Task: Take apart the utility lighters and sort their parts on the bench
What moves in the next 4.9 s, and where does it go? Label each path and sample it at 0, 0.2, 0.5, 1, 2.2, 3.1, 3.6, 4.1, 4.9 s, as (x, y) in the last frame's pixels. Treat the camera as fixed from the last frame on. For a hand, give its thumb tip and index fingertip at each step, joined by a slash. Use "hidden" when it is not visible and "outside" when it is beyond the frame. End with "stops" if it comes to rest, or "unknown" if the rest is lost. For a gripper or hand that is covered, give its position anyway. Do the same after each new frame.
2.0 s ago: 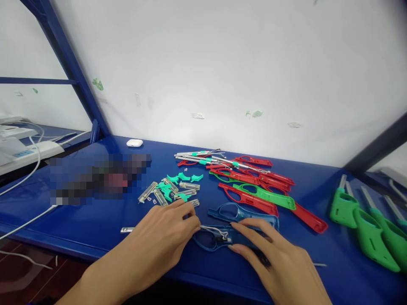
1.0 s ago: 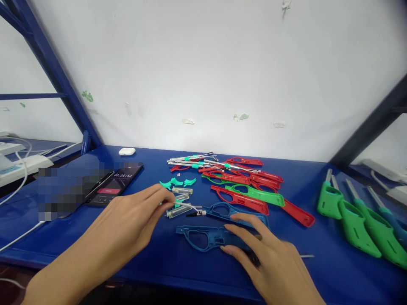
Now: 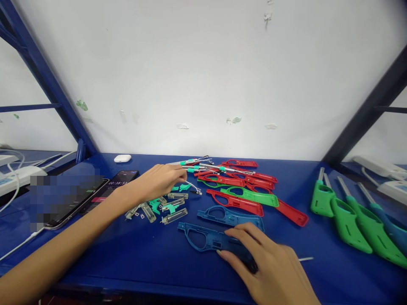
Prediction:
metal nozzle tube with wires: (182, 182) (181, 184) (181, 182) (216, 168) hidden hidden hidden hidden hidden
blue lighter casing half: (219, 240) (223, 234) (222, 231) (223, 227) (223, 186) stops
blue lighter casing half: (232, 218) (232, 218) (231, 216) (229, 214) (226, 180) (229, 181) stops
purple-handled screwdriver: (264, 263) (267, 260) (266, 260) (266, 257) (272, 192) (402, 236) (353, 248) (292, 262) (287, 232)
green utility lighter body: (322, 199) (322, 199) (322, 199) (322, 199) (322, 199) (318, 196) (285, 215) (228, 249) (221, 246)
left hand: (184, 184)/(182, 181) (183, 185)/(180, 183) (182, 180)/(181, 184) (217, 172)/(219, 165) (182, 174)/(186, 177) (179, 177)/(185, 180) (177, 172)/(188, 168) (189, 253)/(195, 245) (182, 260)/(188, 249)
right hand: (226, 248)/(226, 233) (230, 242)/(229, 228) (230, 238)/(232, 232) (230, 236)/(232, 228) (233, 189)/(232, 184) (303, 191)/(326, 207) unknown

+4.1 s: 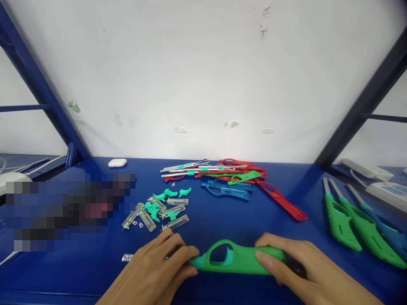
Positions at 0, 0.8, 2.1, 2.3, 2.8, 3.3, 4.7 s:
purple-handled screwdriver: (298, 269) (294, 240) (280, 222) (279, 223) (285, 224) (283, 217) (278, 214)
green utility lighter body: (234, 258) (227, 255) (227, 259) (225, 256) stops
left hand: (196, 267)/(200, 257) (187, 274)/(191, 261) (181, 272)/(194, 261) (178, 271)/(193, 260) (179, 272)/(193, 259) (179, 272)/(194, 255) (179, 274)/(194, 255)
right hand: (256, 250)/(250, 244) (337, 200)/(343, 249) (273, 215)/(271, 215) (283, 217)/(275, 205) (279, 217)/(286, 212) (290, 213)/(288, 192) (277, 215)/(279, 194)

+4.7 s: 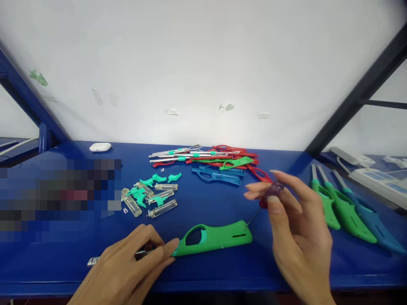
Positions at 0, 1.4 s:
purple-handled screwdriver: (268, 197) (246, 191)
right hand: (267, 198)/(271, 176) (220, 197)/(227, 202)

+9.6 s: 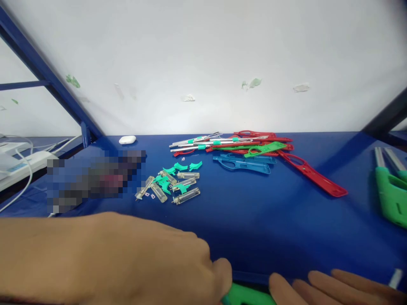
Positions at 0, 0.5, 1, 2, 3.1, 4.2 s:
purple-handled screwdriver: hidden hidden (308, 288) (345, 285) (326, 271) (302, 256)
green utility lighter body: (248, 297) (265, 292) (278, 263) (259, 239) (255, 243) (252, 242)
green lighter casing half: hidden hidden hidden hidden (250, 224) (241, 210)
clear fuel tank: hidden hidden hidden hidden (271, 233) (261, 234)
metal nozzle tube with wires: hidden hidden (221, 237) (175, 222) hidden (164, 234)
left hand: (206, 299)/(203, 295) (188, 273)/(193, 280) (207, 247)/(202, 247) (225, 262)/(235, 248) unknown

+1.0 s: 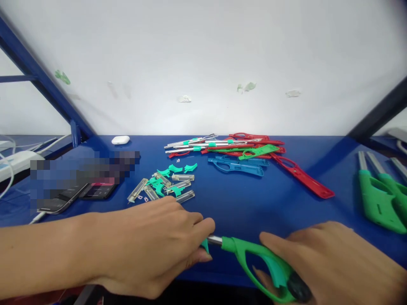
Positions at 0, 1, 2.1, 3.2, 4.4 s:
purple-handled screwdriver: (299, 288) (332, 284) (315, 271) (293, 257) (378, 275)
green utility lighter body: (270, 264) (252, 241) (249, 245) (245, 244) (243, 234)
green lighter casing half: hidden hidden (244, 226) (235, 212) (235, 212)
clear fuel tank: hidden hidden (264, 235) (254, 236) (297, 230)
metal nozzle tube with wires: (215, 241) (169, 226) hidden (157, 239) (149, 241)
left hand: (201, 252)/(196, 251) (219, 266)/(228, 252) unknown
right hand: (279, 270)/(269, 260) (286, 257)/(268, 226) (271, 248)/(268, 214) (290, 243)/(255, 235) (309, 230)/(291, 224)

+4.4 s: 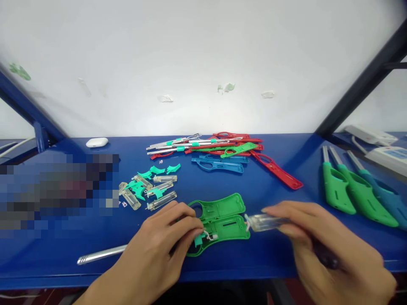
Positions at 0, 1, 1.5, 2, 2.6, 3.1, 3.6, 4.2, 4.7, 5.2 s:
purple-handled screwdriver: (324, 254) (190, 166) (200, 187) (221, 216) (254, 262) stops
green utility lighter body: (219, 231) (210, 241) (210, 241) (212, 238) (213, 237) stops
clear fuel tank: (266, 222) (167, 171) (165, 179) stops
teal lighter trigger: (199, 240) (199, 240) (199, 240) (200, 239) (183, 225) hidden hidden hidden hidden hidden
metal nozzle tube with wires: (121, 250) (118, 257) (118, 257) (118, 257) (118, 257) (148, 237) (148, 233) (104, 187) (119, 184) (163, 138)
left hand: (196, 227)/(207, 234) (129, 178)/(143, 176) (134, 182)/(144, 181) (176, 238)/(184, 248) (160, 216)/(169, 222) (165, 237)/(167, 234) (160, 234)/(162, 235) (127, 177)/(126, 179) (137, 177)/(134, 180) (176, 134)/(178, 127)
right hand: (274, 221)/(260, 216) (170, 171)/(165, 169) (190, 184)/(182, 189) unknown

